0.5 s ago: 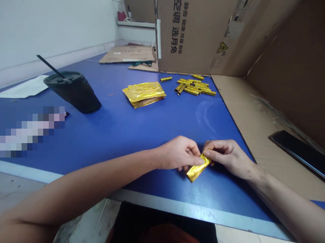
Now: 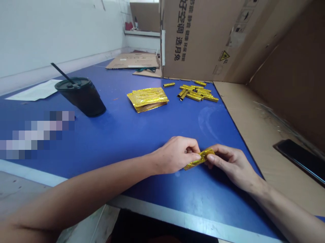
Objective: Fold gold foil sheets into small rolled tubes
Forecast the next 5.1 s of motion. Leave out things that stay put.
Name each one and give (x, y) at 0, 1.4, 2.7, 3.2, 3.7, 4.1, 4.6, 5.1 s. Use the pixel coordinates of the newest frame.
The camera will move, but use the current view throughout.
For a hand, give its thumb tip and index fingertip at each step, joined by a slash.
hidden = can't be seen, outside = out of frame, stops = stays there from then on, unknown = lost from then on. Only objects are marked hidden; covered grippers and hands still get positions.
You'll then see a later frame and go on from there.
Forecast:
small folded gold foil sheet: (200, 159) (201, 157) (194, 146) (193, 150) (191, 151) (193, 153) (194, 155) (196, 158)
left hand: (199, 157)/(198, 161) (199, 153)/(200, 158) (193, 145)/(187, 146) (188, 161)/(187, 155) (192, 172)/(190, 149) (191, 173)/(189, 150) (192, 175)/(190, 150) (191, 199)/(192, 159)
right hand: (207, 158)/(204, 161) (209, 157)/(204, 163) (204, 151)/(197, 146) (200, 159)/(195, 157) (194, 171)/(189, 159) (200, 180)/(194, 163) (204, 189)/(199, 167) (213, 181)/(201, 163)

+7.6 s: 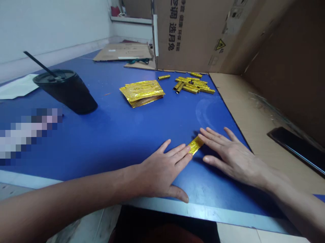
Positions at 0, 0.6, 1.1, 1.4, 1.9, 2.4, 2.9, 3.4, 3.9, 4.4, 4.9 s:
small folded gold foil sheet: (196, 145) (192, 145) (188, 143) (192, 145) (191, 145) (188, 142) (185, 137) (190, 141) (193, 144) (188, 141) (183, 136)
left hand: (191, 201)/(194, 156) (184, 185)/(188, 152) (216, 196)/(208, 146) (189, 182)/(189, 144) (194, 197)/(190, 156) (184, 169)/(185, 146) (205, 177)/(201, 142) (188, 178)/(185, 143) (195, 202)/(189, 156) (180, 164)/(181, 143) (202, 174)/(198, 138)
right hand: (202, 161)/(196, 139) (203, 168)/(197, 143) (200, 179)/(196, 150) (202, 173)/(196, 150) (198, 168)/(194, 143) (201, 171)/(194, 145) (196, 180)/(191, 151) (203, 164)/(196, 147) (188, 182)/(183, 149) (197, 166)/(194, 143) (196, 166)/(193, 143)

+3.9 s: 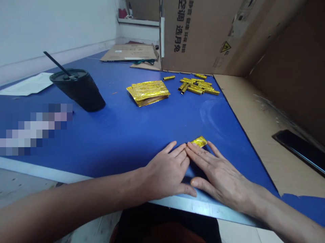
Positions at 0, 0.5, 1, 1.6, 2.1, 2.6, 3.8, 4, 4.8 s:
small folded gold foil sheet: (198, 143) (192, 141) (188, 135) (190, 131) (192, 128) hidden (191, 124) stops
left hand: (199, 199)/(193, 155) (184, 163)/(186, 142) (206, 173)/(203, 138) (200, 159)/(198, 127) (192, 151)/(193, 127) (201, 140)/(197, 121) unknown
right hand: (192, 180)/(187, 148) (201, 165)/(198, 143) (200, 165)/(197, 143) (188, 147)/(192, 124) (192, 148)/(196, 126) (185, 152)/(191, 129) (190, 140)/(193, 124) stops

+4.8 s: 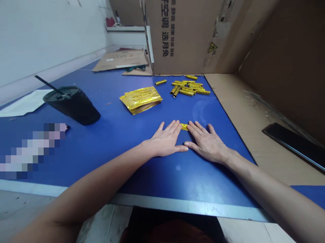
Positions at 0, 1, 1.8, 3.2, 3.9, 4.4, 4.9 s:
right hand: (185, 143)/(188, 126) (185, 143)/(187, 126) (184, 143)/(182, 127) (184, 144)/(185, 126) (187, 144)/(189, 127) (187, 144)/(188, 127) (190, 136)/(187, 129)

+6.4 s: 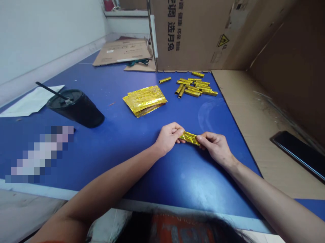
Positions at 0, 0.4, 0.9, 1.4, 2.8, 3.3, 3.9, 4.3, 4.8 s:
small folded gold foil sheet: (190, 138) (189, 135) (189, 134) (186, 132) hidden (183, 126) (183, 127) stops
left hand: (184, 130)/(184, 132) (181, 129)/(184, 127) (195, 151)/(187, 129) (193, 151)/(186, 128) (192, 153)/(186, 128) (190, 153)/(184, 128) (189, 152)/(185, 128) (188, 148)/(183, 126) (189, 149)/(183, 127)
right hand: (197, 136)/(199, 145) (198, 135)/(198, 142) (194, 138)/(193, 131) (187, 148)/(187, 129) (183, 139)/(184, 124) (182, 140)/(184, 124) (182, 142)/(184, 125) (183, 141)/(188, 126) (183, 142)/(188, 126)

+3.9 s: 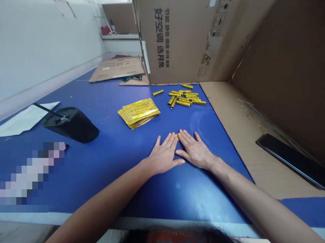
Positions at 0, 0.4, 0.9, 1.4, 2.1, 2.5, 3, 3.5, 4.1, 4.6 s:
small folded gold foil sheet: (177, 136) (178, 136) (179, 137) (178, 139) (180, 143) (180, 140) (179, 140) (177, 140) (178, 142) (176, 138)
left hand: (184, 161)/(178, 137) (183, 157)/(177, 135) (183, 158)/(177, 135) (176, 147)/(176, 134) (173, 138)/(175, 142) (175, 138)/(176, 140) (173, 138)/(174, 135) (172, 134)/(173, 136) (173, 142)/(175, 136) (171, 141)/(167, 135)
right hand: (176, 151)/(178, 134) (177, 150)/(182, 134) (177, 150)/(182, 135) (186, 143)/(183, 139) (184, 142)/(182, 143) (185, 139)/(184, 142) (184, 141)/(182, 135) (183, 144)/(180, 140) (185, 140)/(182, 142) (180, 149)/(178, 146)

